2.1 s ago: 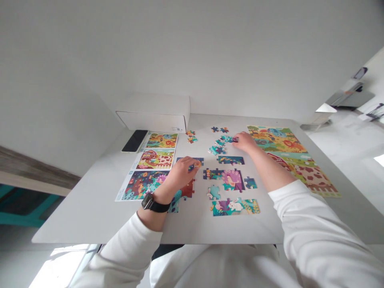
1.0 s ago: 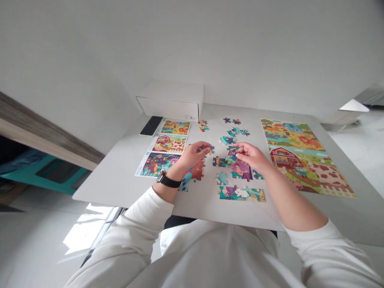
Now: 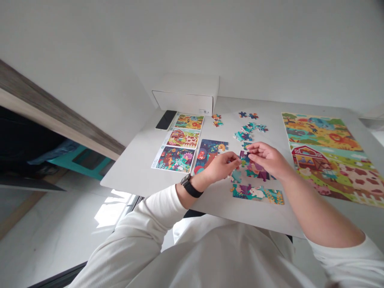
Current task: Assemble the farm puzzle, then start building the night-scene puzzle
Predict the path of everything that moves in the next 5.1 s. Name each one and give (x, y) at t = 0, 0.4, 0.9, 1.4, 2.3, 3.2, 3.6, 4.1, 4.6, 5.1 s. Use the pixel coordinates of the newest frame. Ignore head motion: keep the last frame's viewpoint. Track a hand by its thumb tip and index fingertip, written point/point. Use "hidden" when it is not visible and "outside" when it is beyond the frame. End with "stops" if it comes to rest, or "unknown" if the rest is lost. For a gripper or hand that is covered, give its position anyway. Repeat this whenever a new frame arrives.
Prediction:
purple and teal puzzle piece: (244, 156) (243, 157) (247, 159) (265, 177) (274, 185) (278, 189) (278, 187) stops
left hand: (243, 160)/(238, 165) (241, 159)/(237, 163) (249, 164)/(239, 168) (262, 179)/(256, 180) (261, 200)/(266, 201) (265, 202)/(269, 202) (264, 202)/(268, 203) (249, 176)/(253, 170) (241, 168)/(245, 164) (238, 157)/(241, 157)
right hand: (247, 155)/(247, 150) (246, 159)/(245, 151) (255, 166)/(248, 151) (273, 180)/(265, 175) (284, 189)/(276, 187) (289, 192)/(278, 188) (291, 195)/(276, 193) (291, 177)/(276, 173) (282, 171)/(268, 169) (276, 153)/(270, 151)

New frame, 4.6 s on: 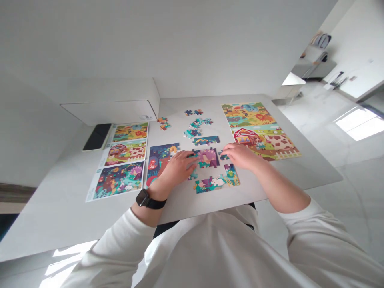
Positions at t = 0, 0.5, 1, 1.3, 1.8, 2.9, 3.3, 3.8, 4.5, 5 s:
teal puzzle piece with orange flower: (165, 126) (165, 126) (165, 126) (165, 126) (165, 126) (177, 131) (208, 148) (199, 174) (192, 187) (197, 187)
left hand: (195, 164)/(199, 160) (187, 156)/(191, 155) (188, 158)/(193, 159) (189, 159)/(194, 161) (191, 160)/(196, 161) (190, 160)/(195, 160) (190, 157)/(192, 154) (194, 180)/(194, 170) (185, 193)/(187, 179) (191, 194)/(198, 188)
right hand: (230, 155)/(220, 157) (222, 141)/(218, 141) (200, 124)/(198, 125) (191, 117)/(190, 114) (173, 123)/(173, 120) (175, 131)/(180, 130) (209, 150)/(213, 151) (201, 174)/(203, 173) (206, 171)/(202, 169) (205, 184)/(201, 186)

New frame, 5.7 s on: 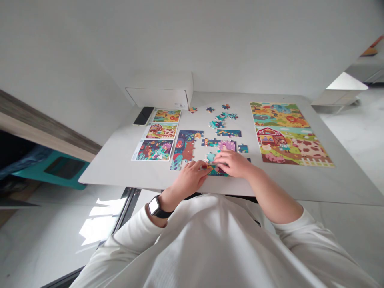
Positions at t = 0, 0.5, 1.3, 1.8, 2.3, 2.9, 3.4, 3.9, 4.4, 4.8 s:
orange and dark blue puzzle piece: (193, 110) (193, 110) (193, 110) (197, 114) (198, 117) (212, 146) stops
left hand: (205, 175)/(212, 171) (205, 175)/(212, 170) (190, 115)/(191, 113) (195, 117)/(195, 111) (198, 117)/(197, 115) (209, 146)/(211, 147) (206, 146)/(207, 147) (214, 152)/(210, 153) (212, 152)/(209, 153) (212, 150)/(209, 154)
right hand: (219, 165)/(212, 167) (220, 161)/(208, 161) (225, 154)/(217, 154) (225, 156)/(216, 155) (225, 154)/(218, 155) (220, 148)/(218, 144) (220, 149)/(222, 148) stops

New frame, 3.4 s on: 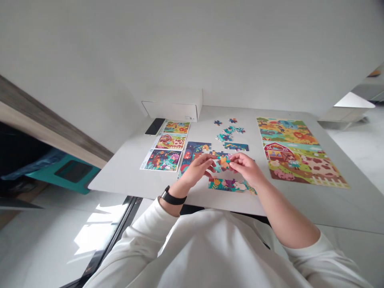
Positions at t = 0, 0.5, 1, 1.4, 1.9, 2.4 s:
orange and dark blue puzzle piece: (224, 162) (224, 160) (223, 160) (222, 161) (223, 166) (209, 165)
left hand: (216, 160)/(216, 160) (223, 166)/(218, 166) (221, 166)/(217, 167) (221, 163)/(217, 167) (217, 168)/(215, 173) (190, 165)/(193, 160)
right hand: (229, 163)/(230, 161) (228, 164)/(231, 163) (228, 165)/(228, 163) (229, 165)/(228, 164) (226, 171)/(221, 166) (213, 170)/(209, 168)

